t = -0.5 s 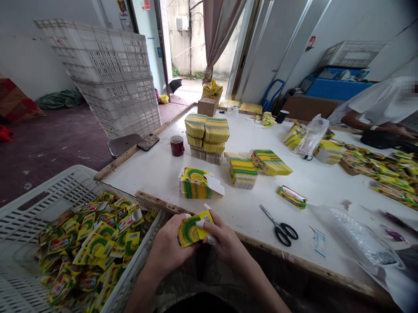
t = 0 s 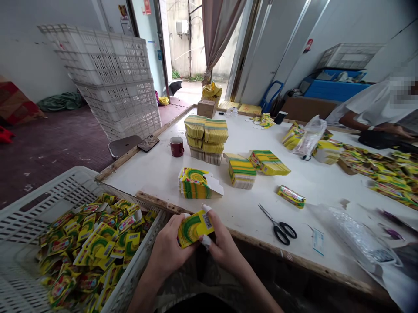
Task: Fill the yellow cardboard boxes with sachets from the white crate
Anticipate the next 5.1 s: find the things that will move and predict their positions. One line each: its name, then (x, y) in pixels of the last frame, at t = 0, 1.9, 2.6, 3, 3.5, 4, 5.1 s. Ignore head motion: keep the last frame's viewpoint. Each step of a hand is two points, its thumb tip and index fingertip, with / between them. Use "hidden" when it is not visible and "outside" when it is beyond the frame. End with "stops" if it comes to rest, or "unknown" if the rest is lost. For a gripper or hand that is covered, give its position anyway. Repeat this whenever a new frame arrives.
yellow cardboard box: (198, 177) (183, 220) (195, 226) (199, 233) (196, 230) (193, 233) (196, 224)
right hand: (199, 238)/(203, 208) (189, 231)/(187, 220) (210, 221)/(215, 198) (203, 225)/(192, 212) (203, 234)/(196, 210) (203, 236)/(199, 208) (199, 234)/(199, 209)

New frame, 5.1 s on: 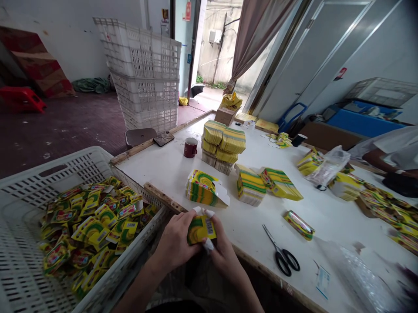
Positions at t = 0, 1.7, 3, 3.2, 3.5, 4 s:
yellow cardboard box: (206, 182) (171, 228) (203, 235) (205, 242) (198, 238) (196, 234)
left hand: (200, 239)/(198, 212) (168, 218)/(184, 219) (200, 251)/(197, 217) (201, 256)/(205, 233) (201, 248)/(201, 220) (193, 247)/(195, 223)
right hand: (202, 240)/(205, 214) (172, 261)/(184, 224) (214, 231)/(208, 213) (206, 231)/(196, 218) (199, 244)/(196, 220) (206, 243)/(199, 234)

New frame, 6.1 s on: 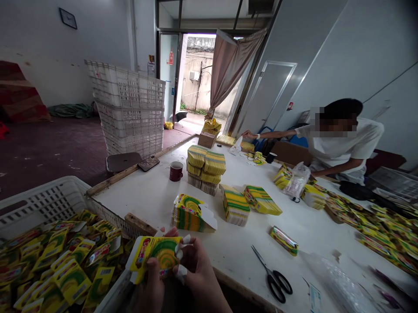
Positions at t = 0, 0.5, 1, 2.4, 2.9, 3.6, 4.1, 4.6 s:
yellow cardboard box: (157, 254) (154, 260) (170, 251) (182, 261) (194, 272) (185, 262) (185, 262) hidden
left hand: (160, 250)/(169, 242) (150, 250)/(166, 243) (172, 247)/(170, 237) (170, 262)/(161, 227) (188, 296)/(191, 252) (185, 274)/(183, 253) (185, 274)/(181, 248) (150, 249)/(149, 243)
right hand: (172, 270)/(182, 245) (160, 303)/(171, 256) (172, 274)/(175, 253) (203, 261)/(189, 257) (196, 258)/(184, 250) (189, 273)/(189, 243) (190, 271)/(193, 239) (203, 216)/(199, 203)

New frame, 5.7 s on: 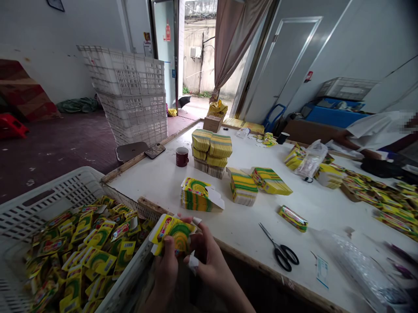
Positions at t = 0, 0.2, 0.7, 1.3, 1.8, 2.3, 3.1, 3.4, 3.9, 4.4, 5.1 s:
yellow cardboard box: (172, 234) (166, 239) (191, 231) (203, 251) (196, 238) (194, 240) hidden hidden hidden hidden hidden
yellow cardboard box: (199, 187) (199, 187) (199, 187) (199, 187) (199, 187) (199, 187) (199, 186) (193, 190) (171, 227) (182, 230) (199, 239)
right hand: (184, 261)/(191, 222) (173, 275)/(179, 233) (210, 237)/(200, 236) (202, 242)/(194, 229) (205, 242)/(197, 224) (201, 254)/(196, 233) (208, 197)/(206, 186) (202, 209)/(205, 191) (183, 257)/(190, 220) (188, 241)/(189, 232) (207, 237)/(212, 214)

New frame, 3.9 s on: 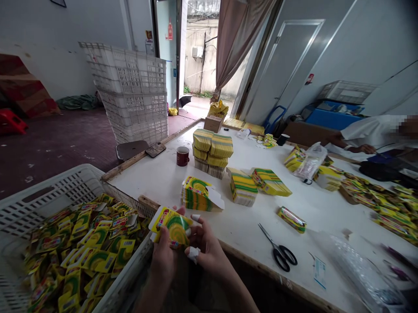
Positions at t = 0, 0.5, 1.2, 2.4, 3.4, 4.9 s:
yellow cardboard box: (172, 226) (183, 229) (200, 238) (195, 235) hidden hidden
yellow cardboard box: (200, 187) (200, 187) (200, 187) (200, 187) (184, 205) (187, 231)
right hand: (184, 255)/(191, 219) (188, 240)/(190, 231) (208, 236)/(213, 213) (199, 243)/(204, 215) (200, 215)/(202, 200) (189, 242)/(191, 237)

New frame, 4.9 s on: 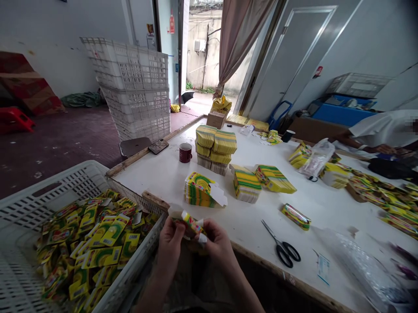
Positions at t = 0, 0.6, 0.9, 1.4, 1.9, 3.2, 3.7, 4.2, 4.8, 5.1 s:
yellow cardboard box: (190, 225) (196, 232) (202, 241) (199, 232) (196, 229) hidden hidden hidden hidden hidden
yellow cardboard box: (203, 183) (203, 183) (203, 183) (203, 183) (203, 183) (178, 226) (181, 224) (190, 222) (196, 227) (203, 240)
left hand: (183, 221)/(183, 218) (202, 245)/(194, 216) (204, 253)/(201, 233) (199, 243)/(193, 223) (197, 237)/(188, 216) unknown
right hand: (192, 236)/(194, 231) (208, 233)/(213, 210) (202, 229)/(192, 219) (207, 238)/(204, 215) (200, 237)/(208, 208) (194, 237)/(197, 221) (192, 243)/(196, 215) (195, 230)/(193, 224) (210, 228)/(215, 206) (202, 226)/(194, 217)

